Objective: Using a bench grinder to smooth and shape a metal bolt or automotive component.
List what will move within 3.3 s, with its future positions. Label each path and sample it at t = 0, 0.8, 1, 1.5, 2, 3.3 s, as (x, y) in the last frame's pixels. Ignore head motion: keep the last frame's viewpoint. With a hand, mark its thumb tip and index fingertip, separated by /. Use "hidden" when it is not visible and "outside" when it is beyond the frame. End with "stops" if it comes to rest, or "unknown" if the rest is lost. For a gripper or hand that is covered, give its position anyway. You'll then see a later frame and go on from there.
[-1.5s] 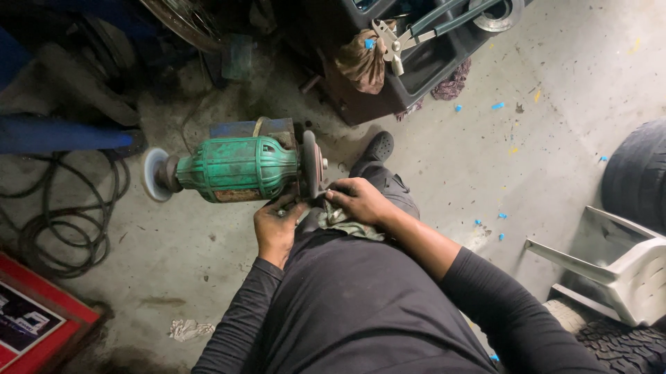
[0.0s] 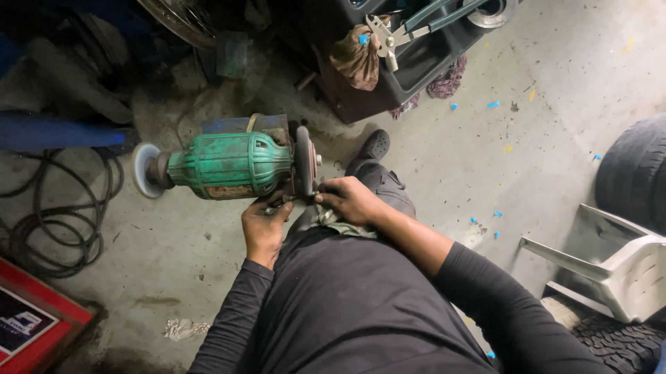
left hand: (292, 205)/(286, 203) (293, 203)/(287, 195) stops

